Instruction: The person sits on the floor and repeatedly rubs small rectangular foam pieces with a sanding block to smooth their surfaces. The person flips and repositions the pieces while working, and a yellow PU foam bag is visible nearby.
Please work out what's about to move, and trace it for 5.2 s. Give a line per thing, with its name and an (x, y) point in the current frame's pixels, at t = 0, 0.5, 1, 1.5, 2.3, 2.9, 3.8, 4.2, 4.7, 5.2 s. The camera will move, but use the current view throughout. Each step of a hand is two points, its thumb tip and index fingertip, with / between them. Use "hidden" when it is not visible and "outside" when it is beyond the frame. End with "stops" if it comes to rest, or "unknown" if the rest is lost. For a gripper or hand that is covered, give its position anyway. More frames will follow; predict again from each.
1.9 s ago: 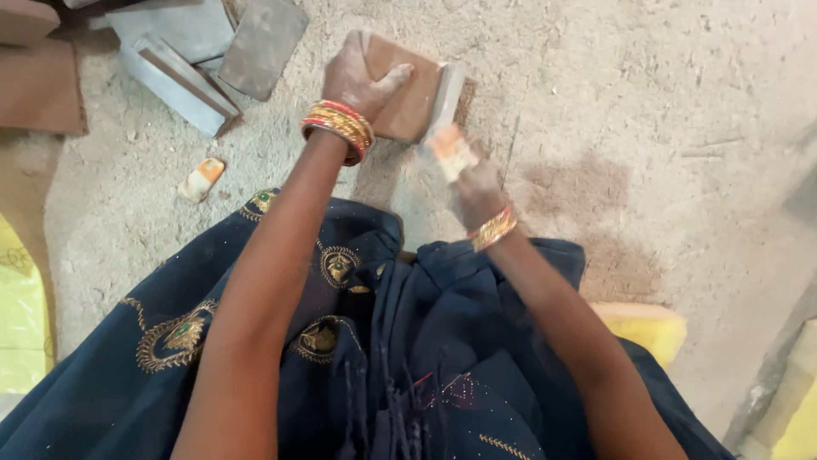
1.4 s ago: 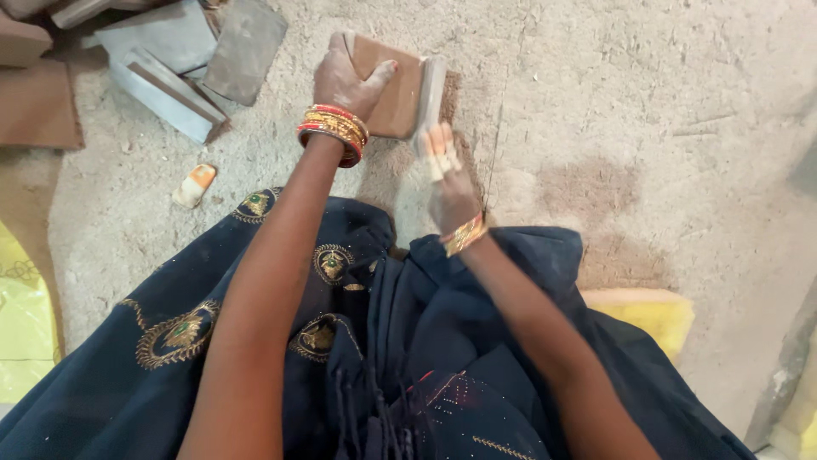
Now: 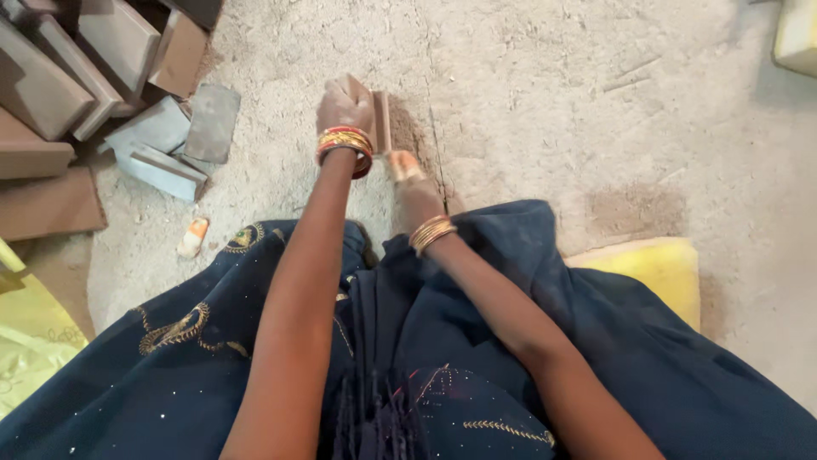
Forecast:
brown T-shaped foam piece: (373, 115) (361, 112) (369, 107) (353, 98) (364, 102) (367, 90) (339, 130) (332, 126) (339, 131) (331, 133)
grey sanding pad: (393, 166) (388, 140) (391, 116) (378, 68) (417, 91) (385, 65) (386, 142) (359, 138) (365, 76) (330, 108)
left hand: (363, 88)/(343, 92) (360, 93)/(345, 106) (366, 95)/(356, 106) (357, 95)/(342, 105) (363, 94)/(354, 104) (373, 99)/(361, 102) (323, 161)/(323, 152) (330, 160)/(322, 156) (333, 156)/(324, 156) (321, 148)/(321, 149)
right hand: (405, 181)/(405, 161) (383, 144)/(401, 154) (384, 125)/(395, 119) (379, 81)/(397, 90) (411, 90)/(418, 99) (381, 80)/(402, 73) (382, 147)/(399, 137) (355, 146)/(377, 137) (373, 88)/(379, 75) (352, 131)/(335, 110)

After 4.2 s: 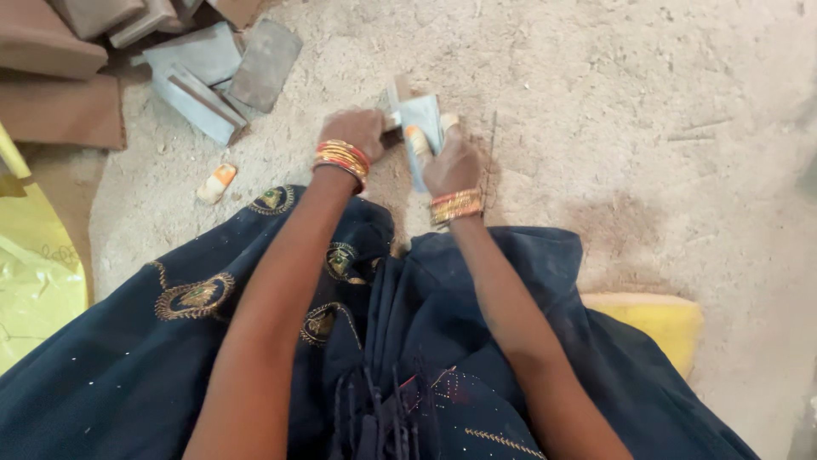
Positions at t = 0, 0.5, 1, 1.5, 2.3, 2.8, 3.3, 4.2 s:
grey sanding pad: (423, 128) (445, 62) (402, 89) (411, 93) (429, 111) (416, 123) (419, 126) (424, 124)
left hand: (382, 140)/(373, 133) (386, 137)/(376, 133) (376, 125)/(374, 126) (381, 130)/(377, 129) (373, 130)/(372, 136) (376, 126)/(374, 135) (372, 126)/(369, 132) (370, 133)/(370, 134)
right hand: (416, 136)/(441, 132) (449, 77)/(460, 65) (417, 119)/(407, 92) (424, 125)/(423, 118) (409, 139)/(399, 100) (436, 162)/(434, 142) (421, 155)/(420, 154) (421, 149)/(413, 111)

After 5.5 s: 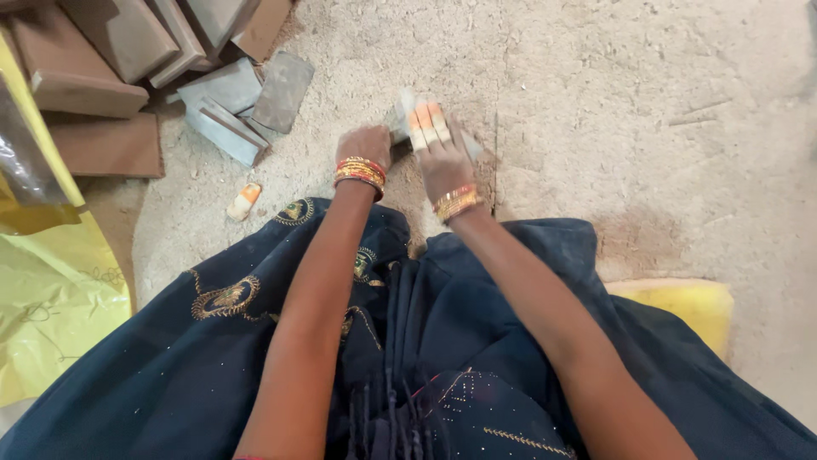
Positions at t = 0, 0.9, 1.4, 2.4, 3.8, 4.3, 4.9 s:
brown T-shaped foam piece: (401, 123) (423, 118) (418, 68) (406, 45) (426, 88) (426, 90) (440, 85)
grey sanding pad: (449, 133) (492, 132) (476, 115) (424, 12) (436, 123) (428, 115) (418, 77)
left hand: (381, 139)/(383, 145) (452, 138)/(442, 130) (394, 108)/(365, 61) (390, 2)/outside (385, 60)/(388, 52) stops
right hand: (418, 146)/(414, 111) (496, 165)/(497, 134) (478, 149)/(475, 137) (432, 50)/(428, 35) (419, 138)/(413, 101) (417, 144)/(409, 114) (413, 102)/(400, 75)

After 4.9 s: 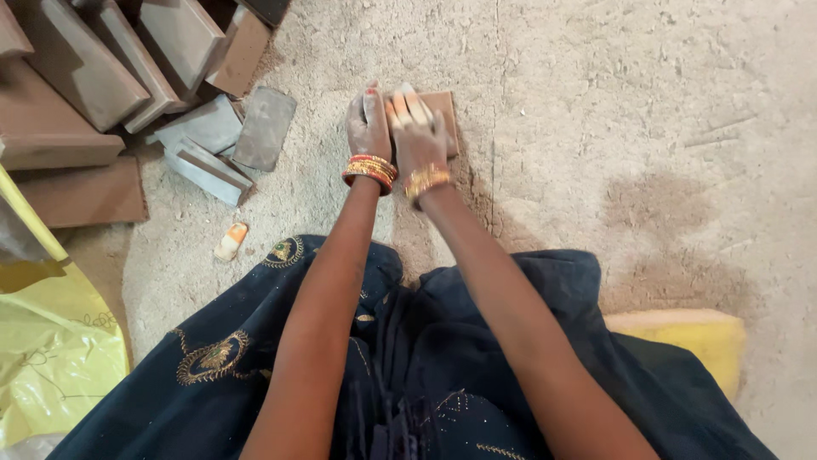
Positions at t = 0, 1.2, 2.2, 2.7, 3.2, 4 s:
brown T-shaped foam piece: (431, 118) (426, 124) (412, 127) (405, 127) (411, 127) (423, 120)
grey sanding pad: (408, 107) (407, 128) (444, 136) (437, 104) (447, 99) (415, 117)
right hand: (404, 134)/(389, 105) (409, 159)/(397, 118) (438, 169)/(441, 139) (438, 134)/(433, 98) (459, 143)/(452, 116) (425, 142)/(405, 100)

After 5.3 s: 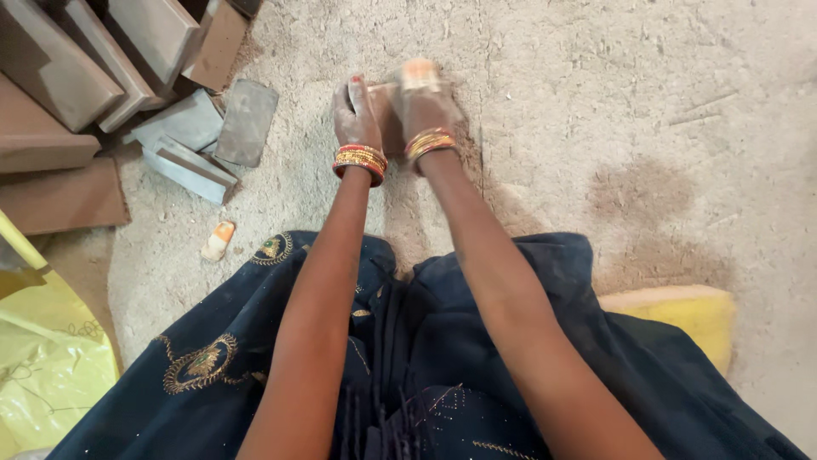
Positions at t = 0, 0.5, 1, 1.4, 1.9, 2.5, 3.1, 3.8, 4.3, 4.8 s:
brown T-shaped foam piece: (388, 112) (383, 111) (406, 107) (399, 113) (395, 116) (386, 116) (410, 111) (393, 118) (408, 123) (403, 119)
grey sanding pad: (411, 79) (392, 88) (398, 116) (424, 127) (426, 108) (407, 89) (414, 130) (392, 105) (431, 144) (457, 135)
left hand: (354, 79)/(358, 80) (354, 90)/(358, 84) (352, 83)/(358, 78) (350, 81)/(361, 78) (349, 79)/(355, 75) (349, 78)/(358, 75) (350, 75)/(355, 69) (387, 144)/(349, 75) (410, 165)/(345, 107) (397, 134)/(345, 99)
right hand: (410, 96)/(404, 66) (396, 102)/(400, 98) (396, 142)/(380, 103) (422, 154)/(422, 129) (434, 125)/(422, 86) (417, 100)/(398, 62) (387, 135)/(381, 97) (390, 119)/(374, 86) (440, 171)/(428, 142) (450, 149)/(434, 117)

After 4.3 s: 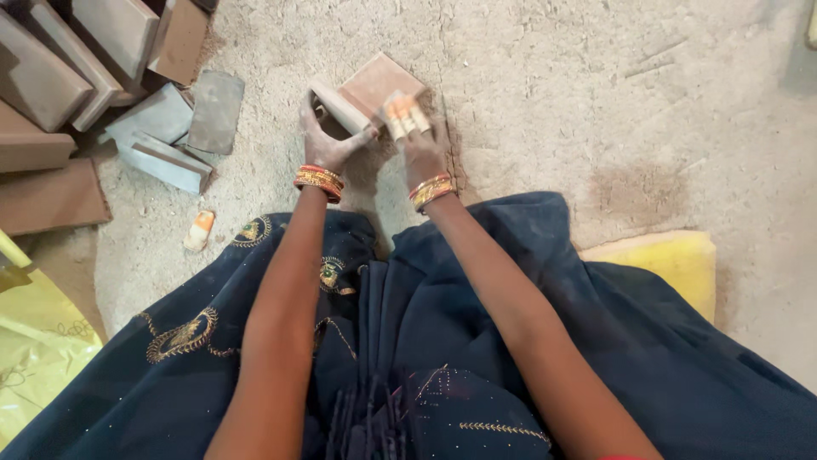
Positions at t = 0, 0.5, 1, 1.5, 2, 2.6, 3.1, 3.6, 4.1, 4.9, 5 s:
brown T-shaped foam piece: (370, 95) (364, 91) (364, 92) (363, 87) (364, 78) (372, 86) (374, 82) (371, 70) (383, 82) stops
grey sanding pad: (396, 115) (418, 102) (417, 102) (401, 100) (409, 63) (400, 63) (412, 42) (406, 31) (419, 40) (393, 104) (388, 103)
left hand: (376, 134)/(308, 87) (359, 104)/(308, 79) (373, 118)/(307, 83) (361, 101)/(305, 79) (337, 70)/(316, 82) (356, 89)/(324, 100) (355, 89)/(321, 102) (335, 74)/(325, 98) (363, 92)/(324, 100) (357, 93)/(325, 99) (356, 91)/(324, 97)
right hand: (408, 141)/(393, 113) (414, 117)/(393, 86) (405, 122)/(392, 97) (397, 119)/(382, 90) (404, 86)/(402, 75) (401, 75)/(402, 68) (419, 76)/(415, 67) (413, 57)/(406, 44) (419, 57)/(420, 59) (391, 130)/(385, 119) (387, 131)/(378, 110)

